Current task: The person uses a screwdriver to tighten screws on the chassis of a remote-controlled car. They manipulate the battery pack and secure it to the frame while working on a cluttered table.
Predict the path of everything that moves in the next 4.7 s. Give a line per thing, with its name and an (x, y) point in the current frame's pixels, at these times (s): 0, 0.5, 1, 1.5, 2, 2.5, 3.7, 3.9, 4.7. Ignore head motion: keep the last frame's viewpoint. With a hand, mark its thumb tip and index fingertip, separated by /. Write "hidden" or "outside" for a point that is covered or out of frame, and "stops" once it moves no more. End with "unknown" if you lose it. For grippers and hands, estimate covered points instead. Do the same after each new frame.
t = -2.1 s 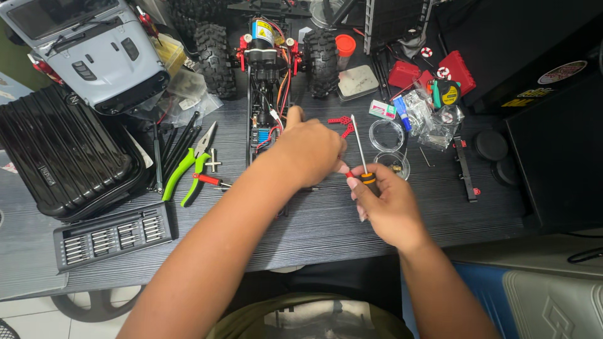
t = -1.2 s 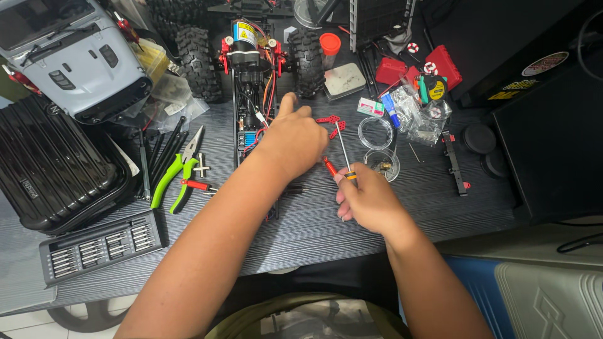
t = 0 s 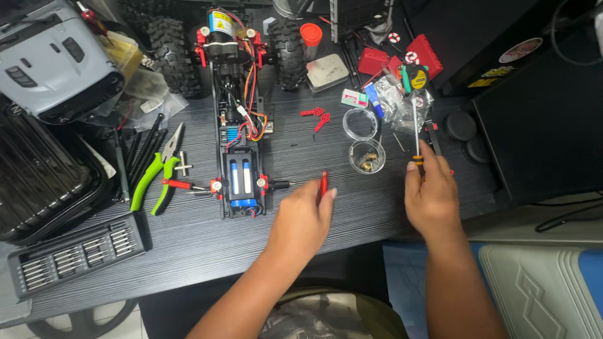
orange and black screwdriver: (417, 159) (412, 160) (380, 179) (317, 212) (209, 262) (211, 266) (218, 259) (220, 261) (227, 265)
red shock absorber: (324, 186) (335, 179) (345, 172) (345, 172) (345, 172) (345, 172) hidden hidden hidden
left hand: (331, 192)/(320, 192) (349, 171)/(326, 164) (186, 216)/(163, 208) (224, 239)/(211, 227) (216, 286)/(203, 268) (217, 288)/(207, 293) (228, 273)/(214, 286) (226, 274)/(218, 280) (237, 279)/(234, 283)
right hand: (408, 165)/(418, 144) (402, 164)/(414, 147) (368, 184)/(375, 167) (314, 222)/(309, 204) (252, 178)/(240, 172) (210, 185)/(217, 183) (215, 189)/(217, 186) (217, 188)/(218, 185) (226, 205)/(219, 194)

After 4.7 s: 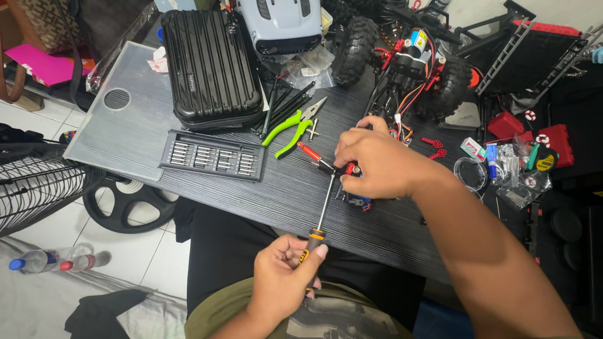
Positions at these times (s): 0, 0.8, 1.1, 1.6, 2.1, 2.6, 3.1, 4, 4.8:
left hand: (323, 249)/(315, 251) (315, 246)/(311, 253) (319, 250)/(308, 253) (322, 254)/(303, 248) (322, 255)/(309, 248) (323, 260)/(311, 251) (310, 246)/(312, 249) (309, 255)/(308, 255) (312, 255)/(303, 256)

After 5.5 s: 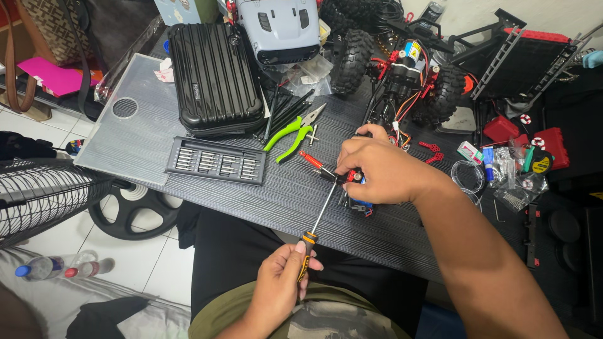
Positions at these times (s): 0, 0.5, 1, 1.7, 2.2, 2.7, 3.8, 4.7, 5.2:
left hand: (300, 247)/(313, 256) (302, 250)/(314, 260) (303, 249)/(315, 260) (303, 249)/(315, 259) (303, 248)/(314, 260) (320, 255)/(307, 253) (314, 252)/(307, 255) (312, 250)/(320, 262) (306, 251)/(316, 257)

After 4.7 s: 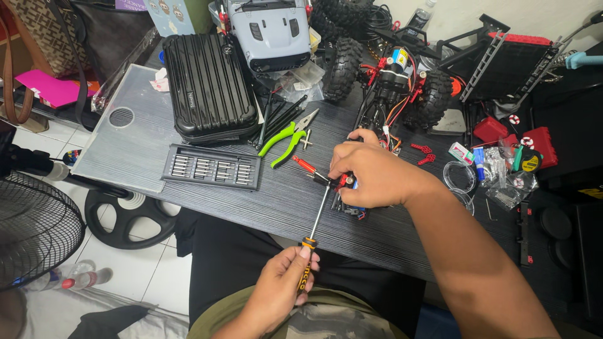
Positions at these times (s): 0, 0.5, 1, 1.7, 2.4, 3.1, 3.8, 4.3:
orange and black screwdriver: (309, 243) (308, 243) (306, 244) (308, 243) (308, 244) (309, 246) (304, 249) (297, 259)
RC car chassis with blue battery: (382, 116) (381, 116) (381, 117) (381, 115) (381, 116) (380, 117) (381, 121) (378, 130)
left hand: (307, 252)/(316, 264) (301, 253)/(311, 259) (306, 255)/(310, 260) (306, 253)/(313, 257) (310, 259)/(307, 261) (304, 254)/(316, 259) (313, 267)/(311, 262) (292, 265)/(302, 264)
right hand: (345, 195)/(335, 183) (346, 196)/(335, 184) (345, 197)/(334, 185) (346, 196)/(336, 185) (346, 196)/(337, 185) (343, 197)/(335, 187) (339, 203)/(334, 189) (343, 212)/(347, 200)

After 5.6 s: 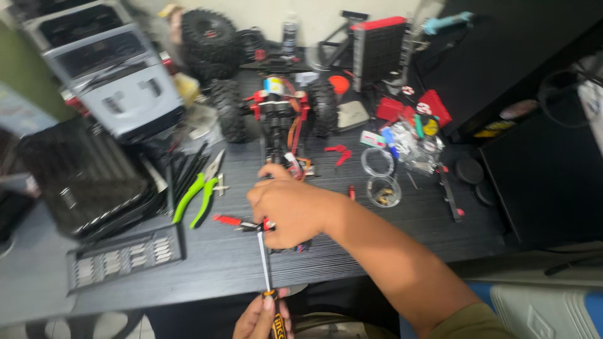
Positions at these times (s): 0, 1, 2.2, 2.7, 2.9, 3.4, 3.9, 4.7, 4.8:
orange and black screwdriver: (270, 294) (266, 293) (262, 294) (260, 293) (261, 293) (257, 304) (265, 249) (389, 228) (385, 234)
left hand: (270, 300)/(284, 293) (266, 301)/(280, 299) (267, 298)/(272, 304) (258, 299)/(273, 300) (261, 299)/(274, 300) (249, 303)/(275, 315) (239, 266)/(265, 253) (258, 235)/(261, 235) (258, 234)/(261, 235)
right hand: (273, 240)/(270, 229) (269, 237)/(259, 227) (264, 235)/(254, 227) (257, 224)/(256, 229) (256, 224)/(256, 228) (247, 220)/(245, 224) (254, 203)/(252, 216) (383, 183)/(378, 202) (378, 188)/(374, 206)

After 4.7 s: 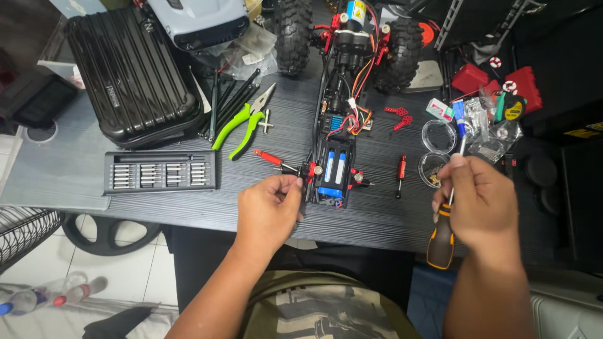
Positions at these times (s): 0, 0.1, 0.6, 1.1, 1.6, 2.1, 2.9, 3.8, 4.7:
orange and black screwdriver: (446, 209) (438, 214) (391, 228) (365, 236) (432, 234) (428, 265) (472, 161) (408, 154) (435, 154)
left hand: (300, 183)/(300, 184) (300, 182)/(300, 184) (297, 176)/(296, 178) (297, 187)/(298, 188) (296, 192)/(292, 191) (403, 240)/(402, 229) (410, 214)/(402, 210) (406, 209)/(400, 195) (408, 210)/(400, 192)
right hand: (455, 159)/(440, 178) (446, 164)/(433, 181) (391, 183)/(380, 197) (341, 208)/(356, 166) (423, 196)/(416, 180) (410, 225)/(386, 223) (447, 137)/(449, 140) (389, 137)/(393, 138) (402, 138)/(404, 134)

